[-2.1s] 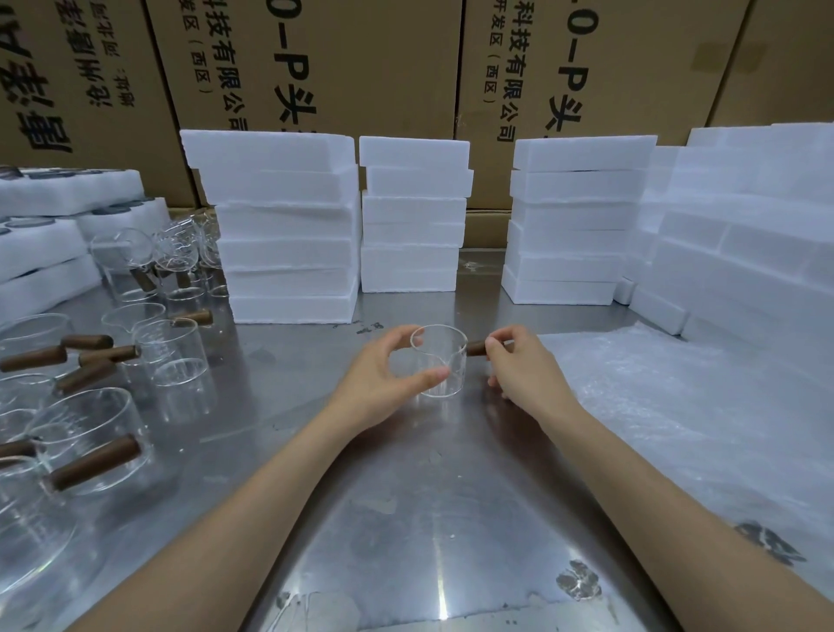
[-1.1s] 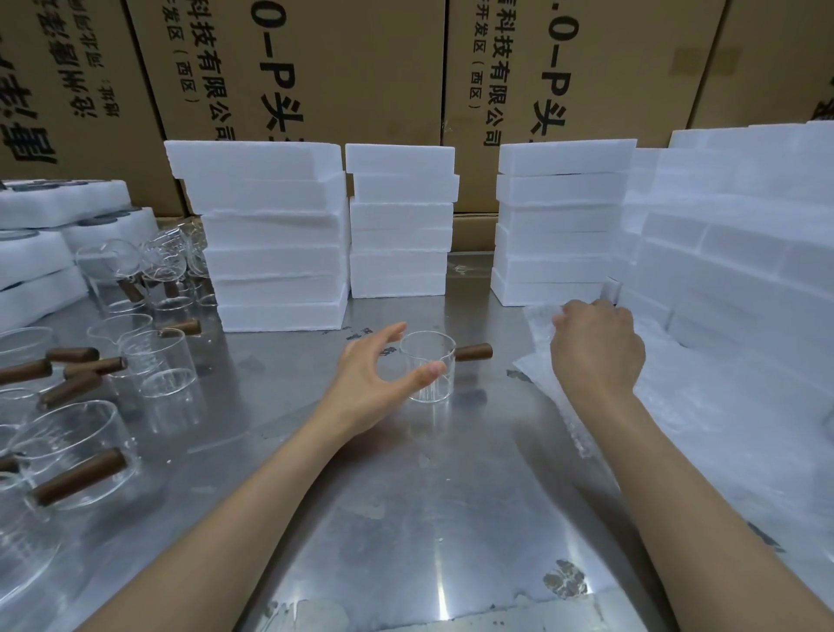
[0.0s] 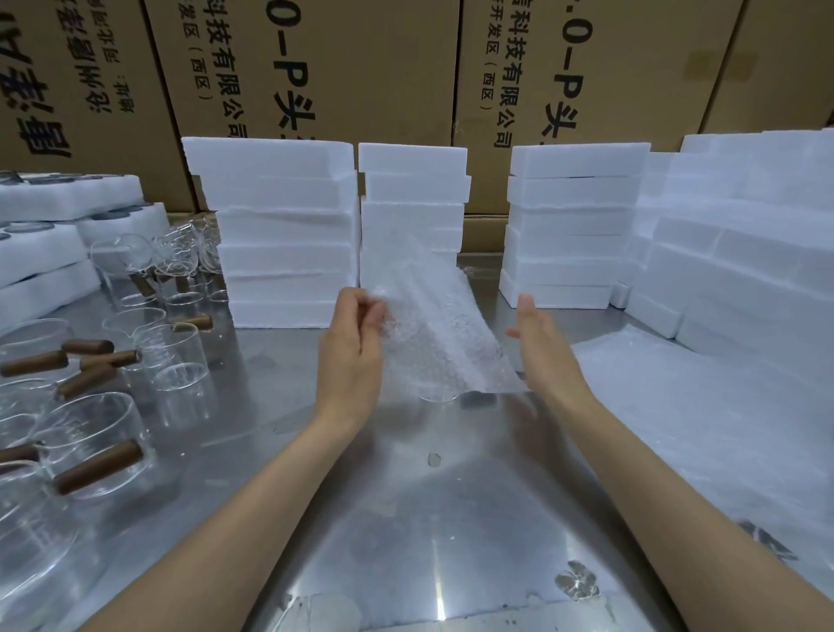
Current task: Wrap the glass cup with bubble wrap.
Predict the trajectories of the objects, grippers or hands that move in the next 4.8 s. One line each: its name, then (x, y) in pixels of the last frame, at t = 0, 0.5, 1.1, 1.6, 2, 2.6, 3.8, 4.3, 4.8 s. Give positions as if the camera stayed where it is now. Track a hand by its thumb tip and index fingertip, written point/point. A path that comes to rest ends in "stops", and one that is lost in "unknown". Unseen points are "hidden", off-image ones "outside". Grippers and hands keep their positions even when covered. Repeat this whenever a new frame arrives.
glass cup with wooden handle: (437, 371) (437, 371) (437, 371) (437, 371) (437, 371) (437, 365) (415, 344) (401, 337) (410, 330)
bubble wrap sheet: (437, 326) (434, 305) (447, 277) (458, 304) (429, 304) (409, 321) (390, 312) (397, 329) (403, 321)
left hand: (378, 302)/(383, 311) (348, 299)/(369, 291) (462, 339)/(447, 294) (455, 349)/(445, 322) (365, 287)/(372, 287) (373, 345)/(368, 343) (395, 302)/(370, 353) (381, 288)/(395, 297) (486, 334)/(491, 329)
right hand: (525, 292)/(510, 310) (494, 309)/(495, 296) (478, 302)/(461, 327) (484, 304)/(437, 379) (445, 331)/(454, 390) (466, 340)/(479, 368) (429, 346)/(432, 337) (418, 348)/(415, 335) (461, 354)/(453, 371)

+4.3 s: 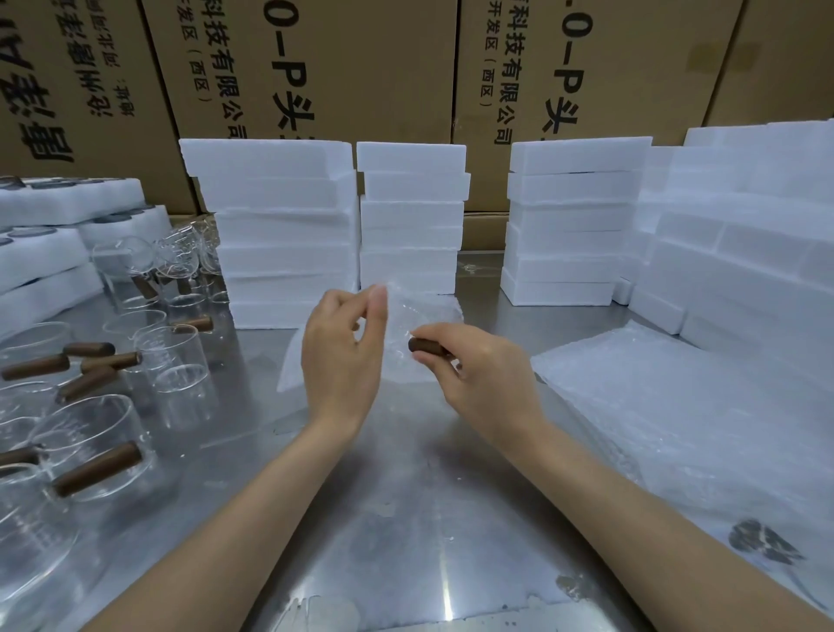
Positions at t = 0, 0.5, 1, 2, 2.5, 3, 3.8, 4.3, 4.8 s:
glass cup with wooden handle: (399, 336) (409, 329) (419, 330) (439, 338) (441, 347) (444, 357) (394, 331) (443, 370) (433, 370)
bubble wrap sheet: (394, 328) (400, 319) (445, 349) (475, 359) (499, 359) (496, 359) (418, 266) (471, 326) (444, 339)
left hand: (378, 287)/(393, 296) (484, 332)/(490, 327) (306, 275)/(367, 282) (386, 332)/(399, 257) (436, 378)/(432, 304) (456, 396)/(448, 322) (420, 328)/(411, 311) (460, 410)/(463, 354) (465, 393)/(466, 346)
right hand: (417, 347)/(414, 334) (461, 352)/(452, 370) (459, 337)/(454, 338) (480, 330)/(483, 333) unknown

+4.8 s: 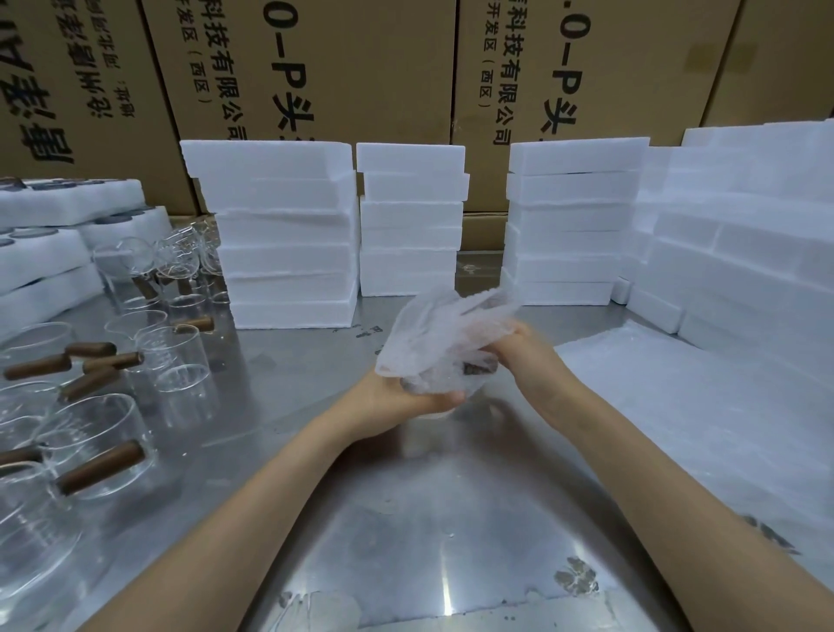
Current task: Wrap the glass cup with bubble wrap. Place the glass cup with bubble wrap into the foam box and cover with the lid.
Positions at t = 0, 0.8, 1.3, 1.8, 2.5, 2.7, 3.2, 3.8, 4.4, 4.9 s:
glass cup with wooden handle: (433, 369) (426, 383) (429, 388) (429, 385) (430, 386) (432, 386) (444, 393) stops
bubble wrap sheet: (443, 339) (429, 357) (428, 369) (432, 376) (430, 381) (432, 381) (455, 389) stops
white foam box lid: (410, 158) (410, 158) (410, 158) (410, 158) (410, 158) (410, 158) (410, 158) (410, 158) (410, 158) (432, 146)
white foam box base: (416, 186) (416, 186) (416, 186) (416, 186) (416, 186) (416, 186) (416, 186) (416, 186) (419, 184) (436, 176)
left hand: (465, 392)/(465, 346) (445, 378)/(454, 339) (448, 369)/(433, 355) (435, 372)/(413, 370) (453, 382)/(444, 386) (454, 382)/(443, 390) (409, 326)/(422, 340) (408, 196)/(374, 188) (399, 193)/(358, 177) (425, 198)/(378, 163)
right hand: (462, 334)/(446, 330) (445, 342)/(445, 342) (467, 366)/(428, 367) (470, 358)/(438, 361) (457, 377)/(439, 382) (452, 384)/(440, 386) (469, 348)/(440, 365) (492, 215)/(481, 221) (485, 157)/(475, 179) (500, 168)/(477, 174)

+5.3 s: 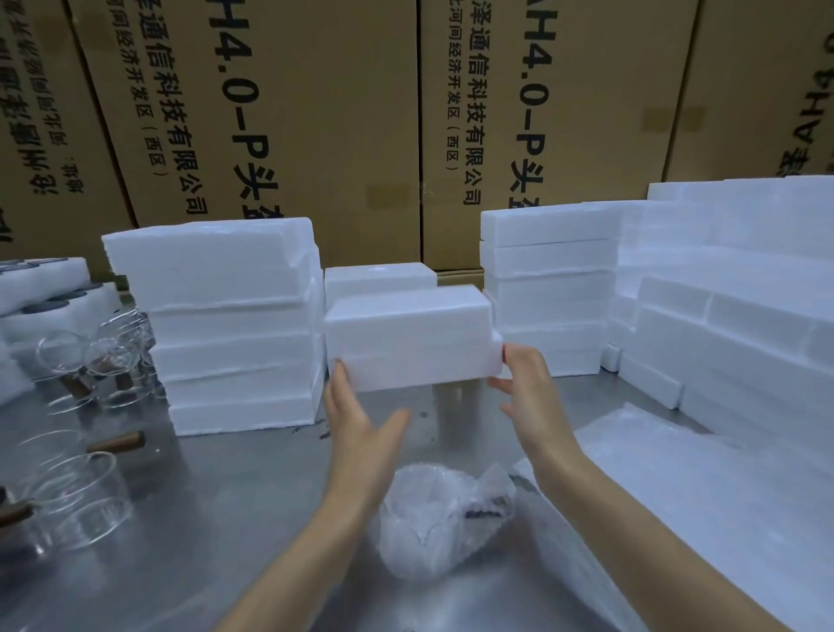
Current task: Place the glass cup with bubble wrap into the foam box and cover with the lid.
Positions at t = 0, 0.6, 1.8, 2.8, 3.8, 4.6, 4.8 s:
glass cup with wooden handle: (424, 524) (424, 524) (424, 524) (370, 398) (381, 447) hidden hidden
bubble wrap sheet: (438, 519) (438, 519) (438, 519) (386, 393) (396, 443) hidden hidden
white foam box lid: (409, 321) (420, 403) (498, 348) (507, 343) (441, 384) (414, 439) (414, 439)
white foam box base: (416, 365) (422, 467) (409, 521) (409, 521) (409, 521) (415, 534) (415, 532)
left hand: (398, 404)/(339, 352) (340, 401)/(333, 437) (423, 404)/(410, 380) (389, 422)/(386, 355) (321, 368)/(349, 367) (359, 402)/(370, 415) (355, 399)/(368, 408)
right hand: (510, 345)/(489, 346) (534, 393)/(512, 428) (571, 376)/(539, 394) (577, 374)/(541, 390) (526, 374)/(509, 388) (506, 401)/(510, 444) (506, 399)/(513, 444)

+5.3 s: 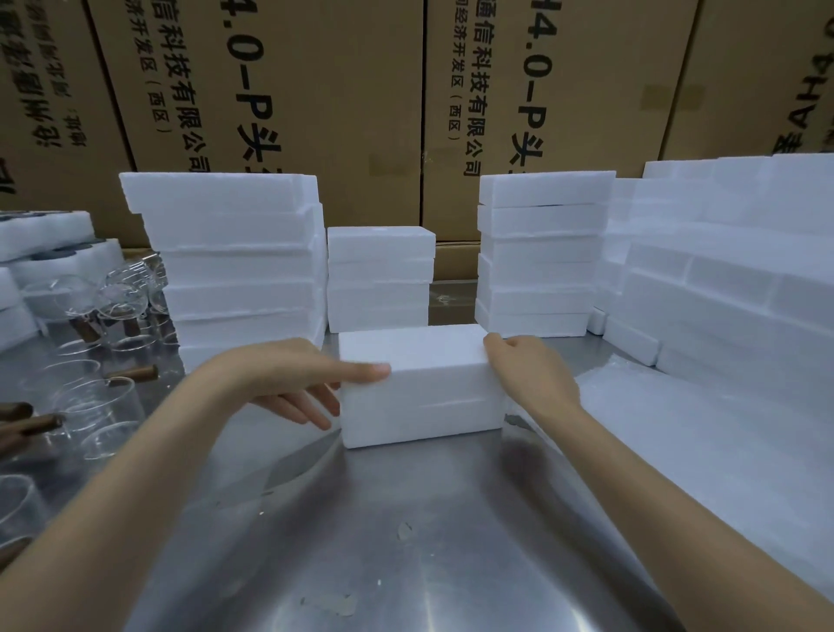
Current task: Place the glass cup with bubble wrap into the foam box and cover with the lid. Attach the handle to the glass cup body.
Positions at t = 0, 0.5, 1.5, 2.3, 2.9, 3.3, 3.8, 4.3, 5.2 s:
white foam box lid: (420, 364) (515, 326) (557, 318) (570, 321) stops
white foam box base: (422, 421) (518, 367) (554, 354) (568, 359) stops
glass cup with wooden handle: (16, 521) (16, 521) (16, 521) (16, 521) hidden hidden hidden (358, 413) (403, 417)
glass cup with wooden handle: hidden hidden hidden outside (51, 497) (81, 484) (114, 471) stops
left hand: (386, 367)/(353, 397) (462, 352)/(458, 351) (523, 375)/(516, 346) (324, 513)/(302, 454) (152, 515)/(108, 439) (240, 411)/(203, 407) (274, 390)/(276, 383) (403, 409)/(350, 409) (423, 453)/(423, 380)
right hand: (498, 336)/(507, 368) (585, 296)/(589, 306) (609, 314)/(615, 316) (435, 428)/(439, 420) (440, 429)/(439, 426) (438, 428)/(436, 424) (434, 420)/(437, 414) (446, 388)/(442, 398) (429, 381)/(454, 455)

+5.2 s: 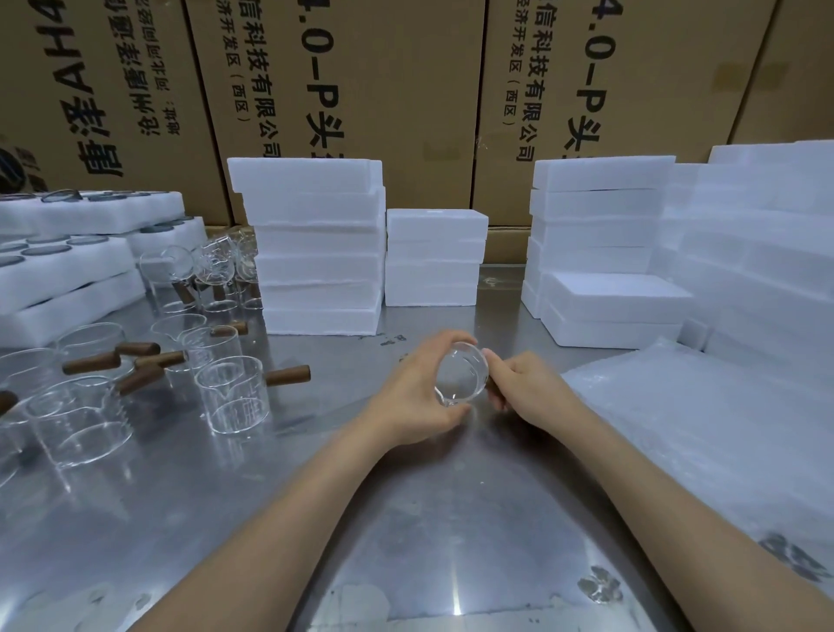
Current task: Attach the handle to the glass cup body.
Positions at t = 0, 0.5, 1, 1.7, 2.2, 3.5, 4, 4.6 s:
glass cup with wooden handle: (457, 374) (458, 359) (440, 369) (460, 373) (461, 372) (466, 348) (446, 355) (482, 338)
left hand: (474, 405)/(477, 343) (491, 383)/(473, 338) (480, 349)/(451, 353) (449, 344)/(471, 335) (466, 399)/(480, 338) (498, 367)/(457, 306) (479, 331)/(453, 324) (460, 326)/(472, 308)
right hand: (481, 346)/(501, 410) (489, 344)/(503, 400) (478, 344)/(483, 411) (494, 351)/(509, 385) (491, 354)/(508, 385) (502, 341)/(497, 376) (482, 338)/(483, 389) (497, 340)/(509, 374)

